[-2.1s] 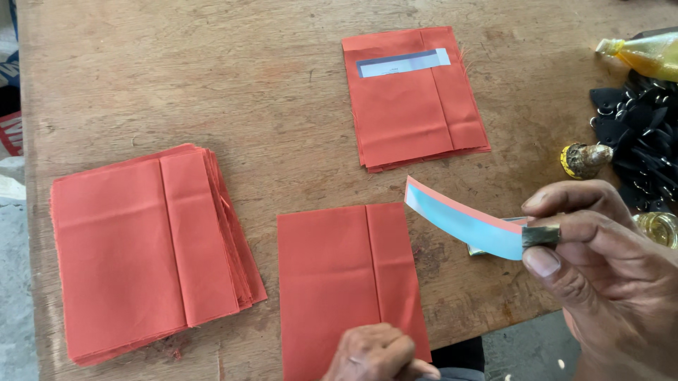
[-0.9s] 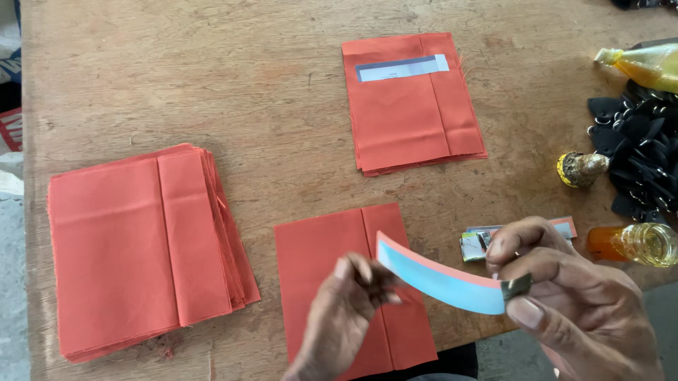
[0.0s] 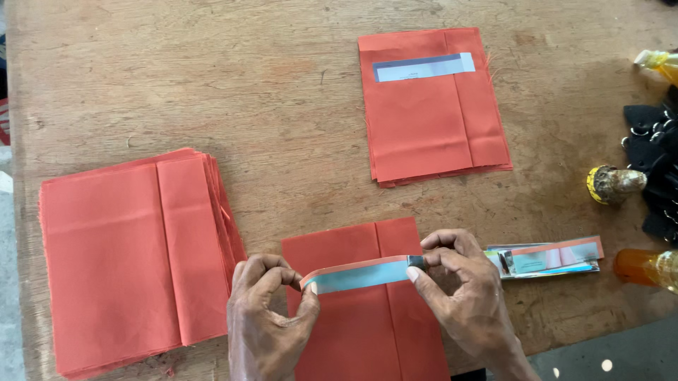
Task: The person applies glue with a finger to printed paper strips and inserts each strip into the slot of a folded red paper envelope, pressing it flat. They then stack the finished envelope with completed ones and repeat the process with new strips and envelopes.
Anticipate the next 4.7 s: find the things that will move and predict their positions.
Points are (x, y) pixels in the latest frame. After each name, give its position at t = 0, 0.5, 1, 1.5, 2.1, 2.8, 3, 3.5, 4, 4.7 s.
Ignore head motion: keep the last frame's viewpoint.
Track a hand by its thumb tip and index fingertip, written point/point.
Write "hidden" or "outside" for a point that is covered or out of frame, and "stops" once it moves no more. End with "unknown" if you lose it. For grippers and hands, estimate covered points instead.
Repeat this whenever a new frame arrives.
left hand: (312, 291)/(299, 286) (309, 279)/(299, 277) (309, 280)/(299, 277) (309, 276)/(288, 262) (257, 276)/(210, 254) (291, 277)/(231, 236) (291, 276)/(233, 235) (290, 276)/(234, 237) (274, 287)/(241, 246) (333, 321)/(327, 278)
right hand: (414, 275)/(419, 269) (404, 266)/(411, 259) (401, 264)/(410, 258) (403, 265)/(422, 244) (440, 252)/(476, 210) (403, 261)/(441, 216) (403, 262)/(440, 217) (405, 261)/(441, 218) (433, 256)/(448, 214) (417, 303)/(443, 247)

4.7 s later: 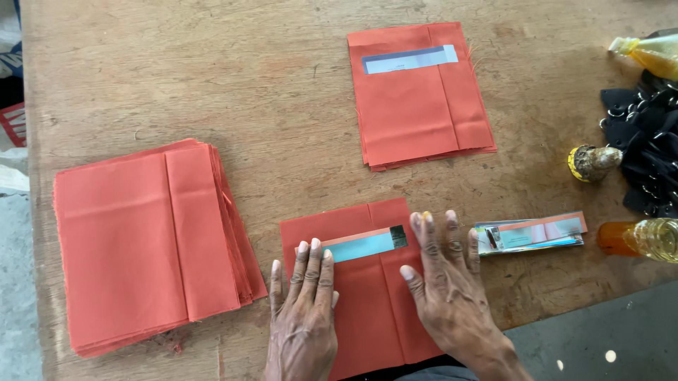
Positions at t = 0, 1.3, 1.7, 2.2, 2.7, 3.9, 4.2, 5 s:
blue paper strip with orange edge and black tip: (355, 247) (340, 250) (340, 251) (345, 249) (336, 250) (351, 271) (345, 263) (406, 228)
creased red envelope sheet: (357, 286) (357, 286) (357, 286) (357, 286) (357, 286) (355, 291) (346, 279) (387, 239)
left hand: (330, 292)/(323, 251) (329, 294)/(310, 252) (329, 295)/(308, 251) (336, 289)/(309, 244) (322, 297)/(282, 254) (327, 272)/(285, 206) (317, 263)/(264, 200) (388, 291)/(380, 198)
right hand: (406, 269)/(427, 215) (378, 291)/(381, 243) (378, 269)/(388, 216) (416, 265)/(436, 213) (388, 269)/(399, 217) (358, 291)/(330, 166) (380, 271)/(349, 155) (446, 234)/(436, 174)

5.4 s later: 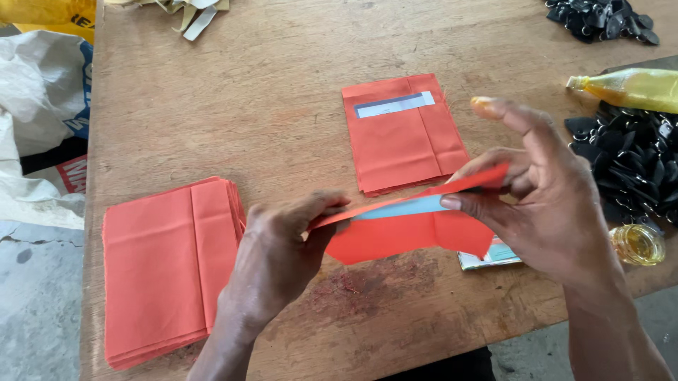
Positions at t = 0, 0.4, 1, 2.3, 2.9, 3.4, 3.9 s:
blue paper strip with orange edge and black tip: (403, 208) (403, 225) (403, 252) (396, 102) stops
creased red envelope sheet: (405, 224) (388, 229) (406, 256) (407, 131) stops
multicolored printed paper strip with white back: (498, 252) (498, 252) (498, 252) (498, 252) (498, 252) (547, 239) (545, 237)
left hand: (343, 218)/(343, 195) (354, 233)/(375, 204) (332, 245)/(334, 232) (366, 101)/(343, 75) (417, 122)/(419, 112) (541, 246)/(535, 230) (534, 233)/(533, 225)
right hand: (449, 196)/(479, 106) (393, 245)/(385, 140) (478, 229)/(494, 135) (444, 74)/(469, 31) (545, 140)/(571, 90) (673, 271)/outside outside

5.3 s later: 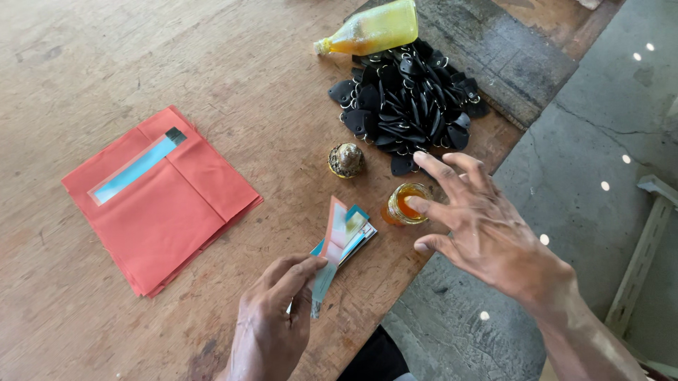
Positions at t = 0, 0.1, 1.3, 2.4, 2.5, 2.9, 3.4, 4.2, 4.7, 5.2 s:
multicolored printed paper strip with white back: (331, 254) (338, 257) (395, 294) (392, 294) stops
left hand: (310, 282)/(321, 262) (322, 288)/(324, 273) (387, 309)/(387, 299) (364, 305)/(367, 289) (358, 303)/(354, 286) (345, 297)/(346, 286) (348, 296)/(350, 289) (348, 297)/(347, 290) (340, 302)/(342, 292) (339, 303)/(340, 294)
right hand: (419, 250)/(413, 204) (416, 246)/(413, 206) (465, 310)/(475, 256) (400, 366)/(392, 300) (394, 373)/(382, 311) outside/(362, 339) (421, 326)/(435, 265) (403, 340)/(390, 281) (395, 368)/(363, 327) (390, 359)/(368, 308)

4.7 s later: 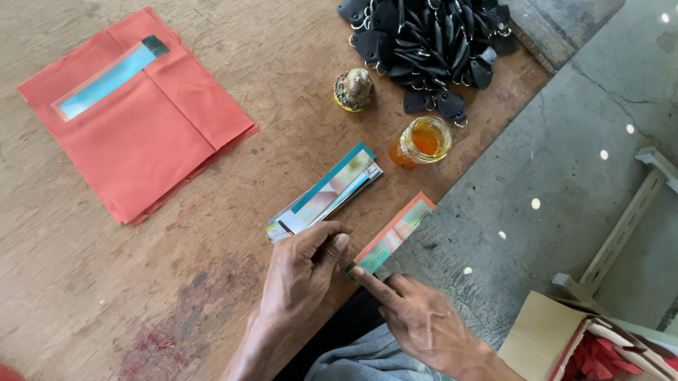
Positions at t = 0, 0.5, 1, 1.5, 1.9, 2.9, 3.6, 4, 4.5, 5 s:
multicolored printed paper strip with white back: (391, 237) (389, 238) (390, 238) (395, 234) (402, 233) (399, 233) (396, 234) (397, 234) (399, 235) (404, 232)
left hand: (344, 238)/(345, 228) (343, 239)/(343, 230) (313, 247)/(317, 231) (354, 283)/(344, 271) (371, 283)/(366, 270) (366, 292)/(358, 264) (371, 291)/(354, 254) (376, 299)/(355, 244) (387, 303)/(369, 253) (372, 291)/(351, 240)
right hand: (392, 309)/(363, 267) (388, 300)/(370, 248) (393, 301)/(357, 266) (401, 293)/(356, 266) (441, 239)/(425, 203) (390, 298)/(368, 259) (391, 295)/(374, 255) (389, 300)/(375, 259) (394, 305)/(391, 258) (367, 295)/(399, 244)

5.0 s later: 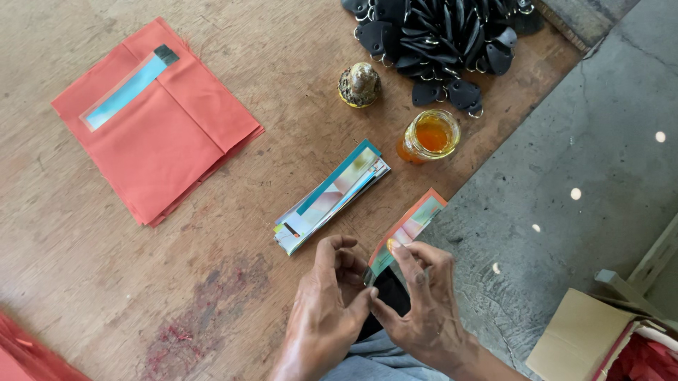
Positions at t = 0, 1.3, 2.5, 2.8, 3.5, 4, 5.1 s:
multicolored printed paper strip with white back: (405, 233) (398, 234) outside outside outside outside (34, 359)
creased red envelope sheet: (24, 356) (24, 356) (24, 356) (24, 356) outside (162, 311) (231, 309)
left hand: (371, 293)/(352, 240) (339, 304)/(335, 279) outside outside outside outside outside
right hand: (369, 296)/(397, 245) (433, 259)/(436, 244) outside outside outside outside (69, 375)/(58, 357)

